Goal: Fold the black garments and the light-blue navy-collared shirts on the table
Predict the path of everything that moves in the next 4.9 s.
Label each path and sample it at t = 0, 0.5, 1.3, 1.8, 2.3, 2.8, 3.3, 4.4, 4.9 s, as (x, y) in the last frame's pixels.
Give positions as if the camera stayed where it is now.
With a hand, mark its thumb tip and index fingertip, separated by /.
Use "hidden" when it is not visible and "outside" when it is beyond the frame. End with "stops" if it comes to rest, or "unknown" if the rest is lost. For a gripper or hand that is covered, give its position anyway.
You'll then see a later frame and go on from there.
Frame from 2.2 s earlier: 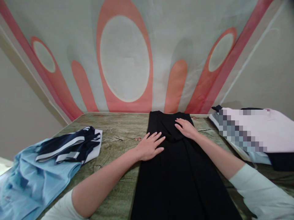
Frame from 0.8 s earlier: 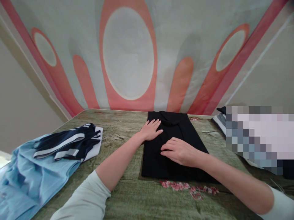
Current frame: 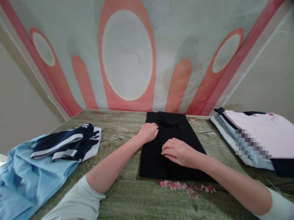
black T-shirt: (174, 134) (175, 136) (173, 143) (177, 145) (175, 149) (173, 150) (170, 150) stops
right hand: (167, 156)/(163, 157) (167, 161)/(165, 162) (171, 190)/(156, 176) (179, 139)/(177, 128) (185, 164)/(182, 147) (176, 126)/(176, 120) (175, 121)/(177, 116) (182, 132)/(182, 124) (188, 144)/(188, 132)

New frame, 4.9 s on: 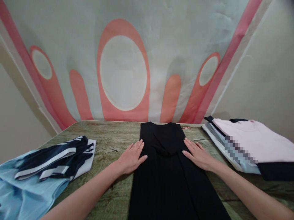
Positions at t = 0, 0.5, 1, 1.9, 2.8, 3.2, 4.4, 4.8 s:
black T-shirt: (168, 171) (168, 171) (168, 171) (169, 171) (165, 139) (166, 140) (168, 140) (162, 139)
left hand: (147, 156)/(146, 143) (152, 167)/(154, 152) (139, 187)/(148, 168) (135, 219)/(159, 202) (150, 131)/(150, 129) (148, 132)/(148, 128) (149, 145)/(150, 140) (141, 140)/(141, 135)
right hand: (184, 153)/(183, 141) (183, 165)/(179, 149) (204, 175)/(195, 158) (215, 198)/(196, 189) (181, 135)/(178, 135) (181, 135)/(179, 135) (186, 134)/(185, 132) (180, 137)/(179, 133)

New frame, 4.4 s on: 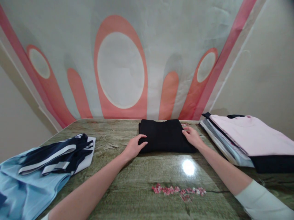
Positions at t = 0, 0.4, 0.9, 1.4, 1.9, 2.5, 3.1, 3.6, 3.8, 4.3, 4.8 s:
black T-shirt: (164, 137) (159, 136) (161, 136) (161, 136) (161, 141) (160, 142) (160, 141) (160, 141) (165, 141) (157, 134) (152, 132)
left hand: (147, 142)/(147, 137) (138, 137)/(138, 133) (155, 157)/(161, 145) (156, 158)/(160, 145) (152, 147)/(155, 145) (147, 120)/(145, 122) (145, 120)/(144, 120) (144, 124)/(143, 120) (160, 139)/(161, 132) (158, 151)/(164, 149) (166, 162)/(168, 146)
right hand: (183, 131)/(183, 129) (177, 134)/(176, 130) (178, 134)/(176, 130) (179, 135)/(178, 129) (180, 132)/(180, 131) (181, 130)/(183, 126) (182, 131)/(183, 125) (182, 130)/(182, 126) (181, 131)/(181, 126) (183, 129)/(182, 128) (180, 131)/(176, 128)

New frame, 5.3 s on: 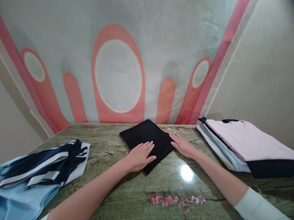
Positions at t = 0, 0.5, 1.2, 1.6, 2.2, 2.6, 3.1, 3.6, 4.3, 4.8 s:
black T-shirt: (148, 136) (148, 137) (151, 139) (153, 139) (158, 139) (159, 139) (160, 140) (163, 143) (165, 138) (165, 139)
left hand: (156, 158)/(156, 147) (157, 159)/(157, 147) (127, 136)/(126, 132) (128, 138)/(128, 134) (144, 144)/(145, 143) (147, 158)/(150, 152) (151, 165)/(154, 156) (141, 152)/(141, 151) (136, 139)/(137, 139) (136, 138)/(140, 130)
right hand: (172, 143)/(169, 135) (163, 148)/(161, 138) (150, 166)/(147, 153) (167, 161)/(161, 159) (177, 140)/(175, 139) (169, 145)/(168, 139) (172, 145)/(169, 138) (176, 138)/(174, 135) (157, 156)/(153, 154) (159, 159)/(153, 156)

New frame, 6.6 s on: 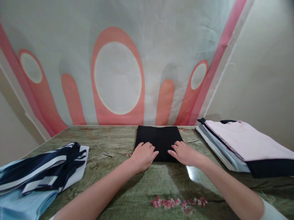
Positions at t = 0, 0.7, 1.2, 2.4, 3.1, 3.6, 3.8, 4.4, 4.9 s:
black T-shirt: (160, 141) (157, 144) (159, 142) (152, 152) (153, 153) (151, 152) (151, 152) (163, 145) (164, 145)
left hand: (159, 152)/(157, 151) (171, 173)/(170, 156) (166, 164)/(167, 159) (144, 143)/(142, 136) (148, 147)/(144, 138) (135, 139)/(132, 134) (133, 137)/(129, 132) (141, 141)/(141, 135) (150, 128)/(147, 123)
right hand: (170, 151)/(171, 150) (172, 140)/(171, 133) (180, 135)/(179, 134) (164, 136)/(164, 139) (165, 137)/(165, 138) (166, 144)/(169, 143) (169, 155)/(168, 145) (179, 133)/(181, 130) (179, 132)/(181, 128)

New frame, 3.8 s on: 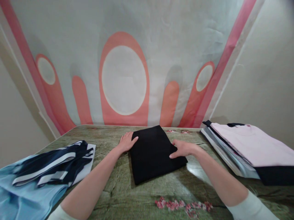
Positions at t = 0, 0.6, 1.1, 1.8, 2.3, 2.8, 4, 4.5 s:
black T-shirt: (154, 153) (167, 146) (168, 146) (162, 175) (156, 176) (164, 173) stops
left hand: (137, 137)/(134, 132) (145, 141)/(145, 135) (154, 129)/(151, 123) (127, 132)/(139, 132) (154, 157)/(154, 145) (161, 156)/(161, 150) unknown
right hand: (172, 157)/(172, 147) (183, 135)/(185, 132) (183, 134)/(185, 129) (224, 211)/(191, 189) (173, 146)/(179, 140) (176, 139)/(176, 134) (178, 140)/(181, 142) (151, 139)/(156, 134)

